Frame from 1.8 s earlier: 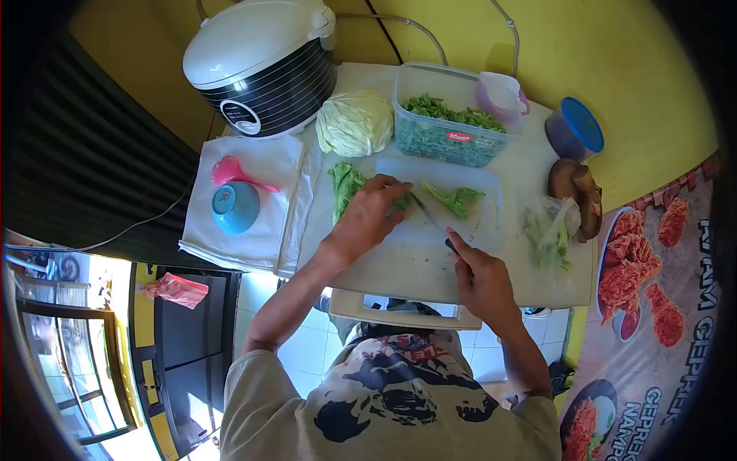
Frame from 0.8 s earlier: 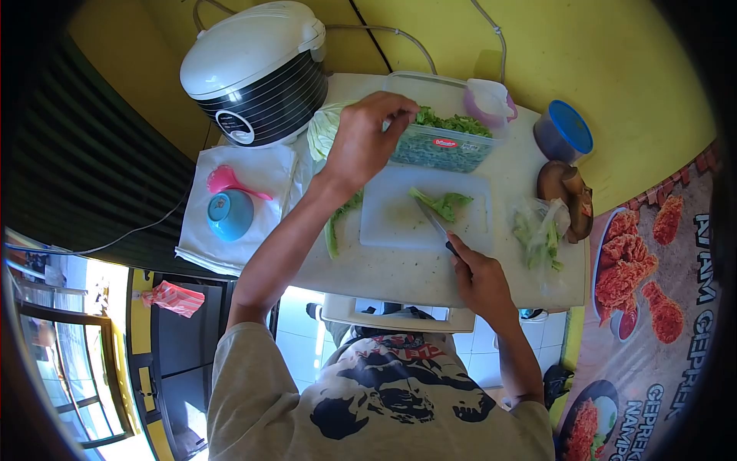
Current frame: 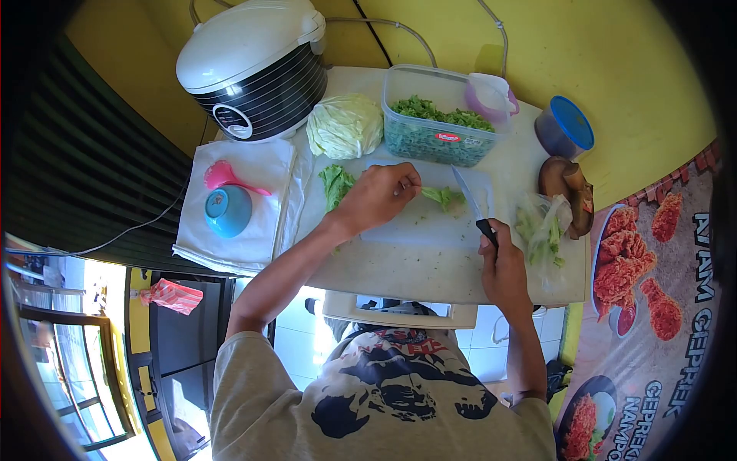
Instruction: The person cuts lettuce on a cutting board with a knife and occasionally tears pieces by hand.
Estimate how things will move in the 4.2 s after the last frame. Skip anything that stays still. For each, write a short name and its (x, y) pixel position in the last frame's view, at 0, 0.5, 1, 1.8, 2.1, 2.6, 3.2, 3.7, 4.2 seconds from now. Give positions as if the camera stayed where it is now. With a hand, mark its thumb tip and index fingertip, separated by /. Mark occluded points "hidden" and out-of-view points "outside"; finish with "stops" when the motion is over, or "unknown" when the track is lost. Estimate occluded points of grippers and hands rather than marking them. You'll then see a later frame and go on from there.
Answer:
black-handled kitchen knife: (476, 211) (461, 212) (454, 213) (423, 218) (419, 219) (415, 215) (427, 208) (419, 215) (419, 213)
lettuce leaf strip: (433, 194) (400, 199) (382, 216) (378, 200) stops
left hand: (415, 190)/(416, 185) (390, 200)/(397, 193) (395, 200)/(400, 175) (386, 221)/(392, 198) (386, 222)/(392, 199) (384, 220)/(390, 198) (388, 220)/(395, 197) (385, 222)/(387, 194) (377, 222)/(387, 198)
right hand: (482, 241)/(487, 224) (473, 241)/(476, 224) (469, 242)/(470, 225) (439, 258)/(432, 221) (436, 262)/(428, 224) (433, 261)/(423, 222) (442, 253)/(436, 215) (440, 260)/(430, 223) (445, 255)/(428, 221)

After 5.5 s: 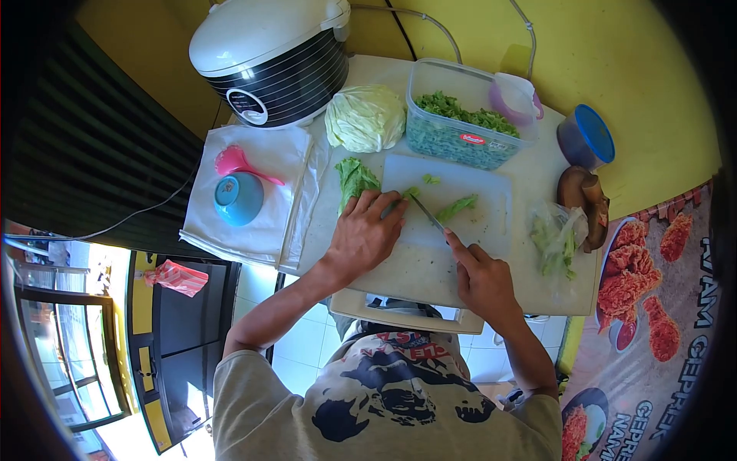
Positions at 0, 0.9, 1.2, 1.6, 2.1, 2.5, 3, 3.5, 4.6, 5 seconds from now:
black-handled kitchen knife: (438, 224) (444, 207) (434, 221) (432, 229) (422, 217) (438, 215) (440, 217) (431, 230) (422, 232) (422, 229)
left hand: (397, 223)/(404, 202) (401, 223)/(406, 198) (398, 232)/(403, 202) (398, 234)/(402, 208) (397, 237)/(402, 208) (398, 216)/(388, 200) (394, 197)/(396, 178) (392, 227)/(396, 212) (397, 232)/(395, 211) (391, 238)/(392, 212)
right hand: (459, 265)/(448, 230) (460, 247)/(450, 211) (459, 262)/(446, 228) (457, 269)/(444, 236) (446, 253)/(431, 220) (458, 256)/(449, 221) (462, 257)/(454, 225) (451, 268)/(441, 232) (437, 277)/(430, 236) (441, 275)/(432, 235)

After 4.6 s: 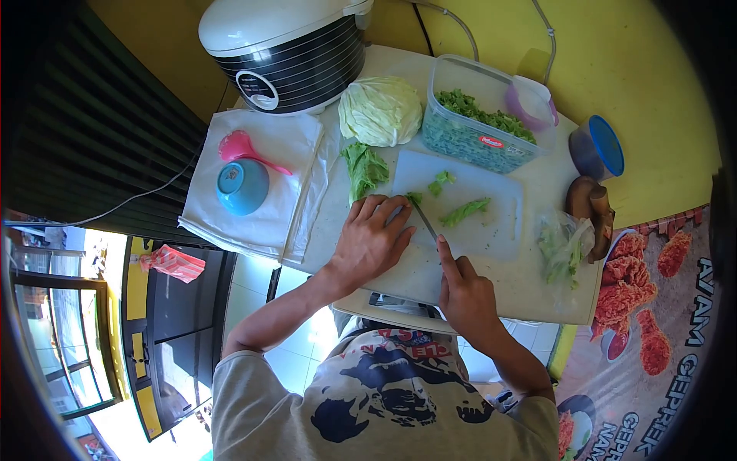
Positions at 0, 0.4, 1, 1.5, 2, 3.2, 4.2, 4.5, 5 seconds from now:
black-handled kitchen knife: (433, 233) (433, 230) (462, 205) (482, 211) (481, 212) (512, 216) (482, 182) (453, 175) (455, 240)
lettuce leaf strip: (412, 198) (418, 192) (431, 189) (438, 190) (443, 184) hidden hidden hidden hidden
lettuce leaf strip: (464, 212) (464, 212) (464, 212) (464, 212) (464, 212) (475, 211) (456, 208) (440, 205) (424, 205)
left hand: (408, 231)/(407, 209) (401, 237)/(404, 210) (414, 202)/(421, 172) (436, 201)/(446, 188) (441, 189)/(447, 181) (474, 202)/(476, 186) (446, 213)/(449, 203) (432, 201)/(434, 184) (422, 220)/(432, 207)
right hand: (444, 279)/(441, 238) (448, 277)/(444, 237) (477, 247)/(471, 212) (494, 251)/(492, 219) (493, 252)/(491, 219) (515, 245)/(523, 226) (465, 210)/(468, 201) (459, 202)/(462, 188) (462, 285)/(468, 247)

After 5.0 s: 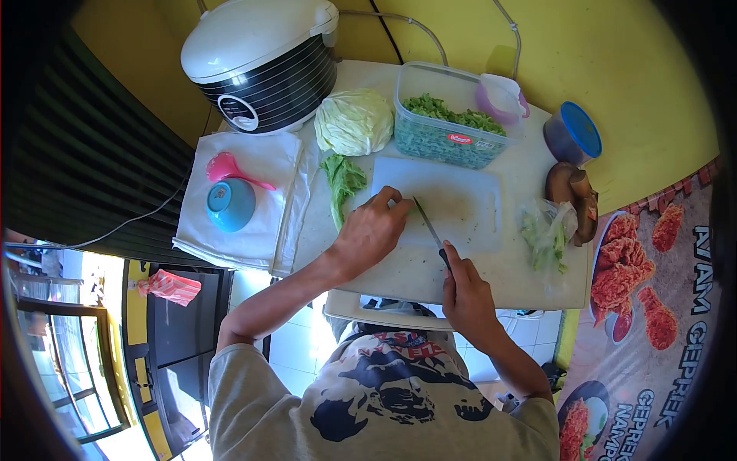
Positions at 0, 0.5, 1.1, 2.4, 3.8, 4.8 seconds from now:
black-handled kitchen knife: (435, 236) (436, 235) (435, 227) (434, 218) (429, 216) (423, 214)
lettuce leaf strip: (402, 206) (408, 207) (408, 203) (411, 190) (402, 190) (399, 186)
left hand: (401, 221)/(409, 207) (392, 223)/(409, 210) (393, 222)/(409, 208) (401, 205)/(404, 197) (394, 199)/(400, 181) (386, 193)/(391, 187)
right hand: (447, 280)/(447, 242) (450, 277)/(450, 239) (454, 268)/(446, 229) (450, 257)/(445, 220) (448, 260)/(443, 223) (443, 257)/(434, 220)

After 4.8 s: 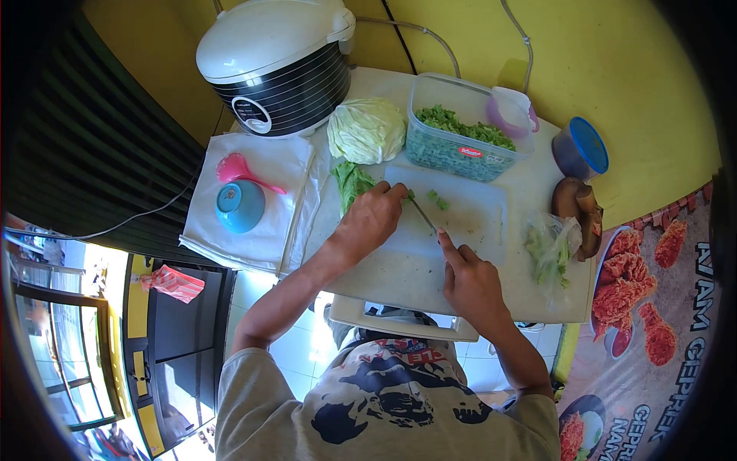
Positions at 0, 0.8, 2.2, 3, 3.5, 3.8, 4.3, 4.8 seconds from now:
black-handled kitchen knife: (431, 225) (442, 217) (417, 222) (419, 240) (409, 223) (420, 225) (438, 224) (466, 220)
lettuce leaf strip: (409, 196) (406, 201) (399, 203) (396, 206) (397, 205) (417, 199) (417, 202) (424, 208)
left hand: (396, 202)/(401, 197) (397, 204)/(403, 192) (387, 206)/(387, 196) (387, 228)/(391, 211) (386, 228)/(391, 210) (387, 227)/(391, 209) (389, 205)/(393, 201) (422, 218)/(424, 197)
right hand: (449, 267)/(442, 231) (454, 255)/(451, 222) (433, 261)/(428, 227) (434, 281)/(431, 246) (426, 265)/(417, 227) (436, 269)/(430, 232) (453, 264)/(449, 231) (473, 250)/(473, 220)

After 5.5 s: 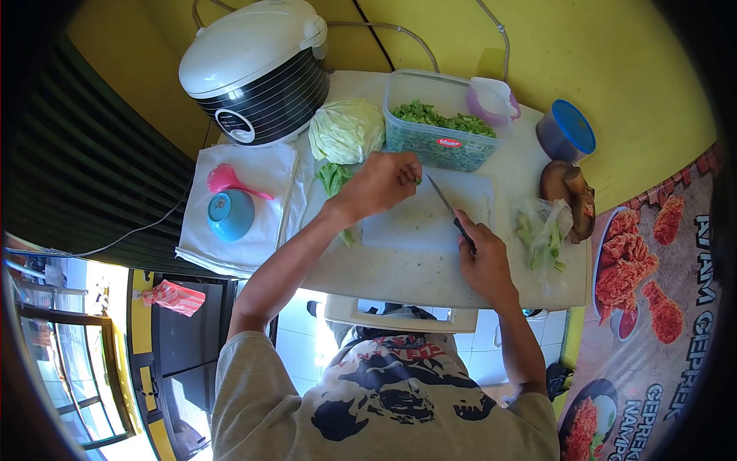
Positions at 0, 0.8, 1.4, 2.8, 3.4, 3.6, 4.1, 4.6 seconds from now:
black-handled kitchen knife: (453, 213) (453, 213) (460, 205) (426, 195) (441, 198) (451, 190) (447, 199) (447, 204)
large lettuce leaf: (335, 184) (335, 184) (349, 198) (401, 213) (393, 208) (384, 211) (380, 247) (392, 247)
left hand: (413, 185)/(416, 176) (390, 109)/(392, 93) (351, 199)/(350, 173) (423, 234)/(427, 175) (409, 203)/(407, 197) (395, 200)/(392, 197) (388, 206)/(381, 185) (410, 238)/(411, 228)
right hand: (463, 242)/(456, 209) (463, 239)/(461, 207) (466, 232)/(470, 224) (425, 230)/(428, 220) (428, 232)/(429, 229) (437, 219)/(436, 223) (437, 222)/(441, 227) (436, 228)/(440, 231)

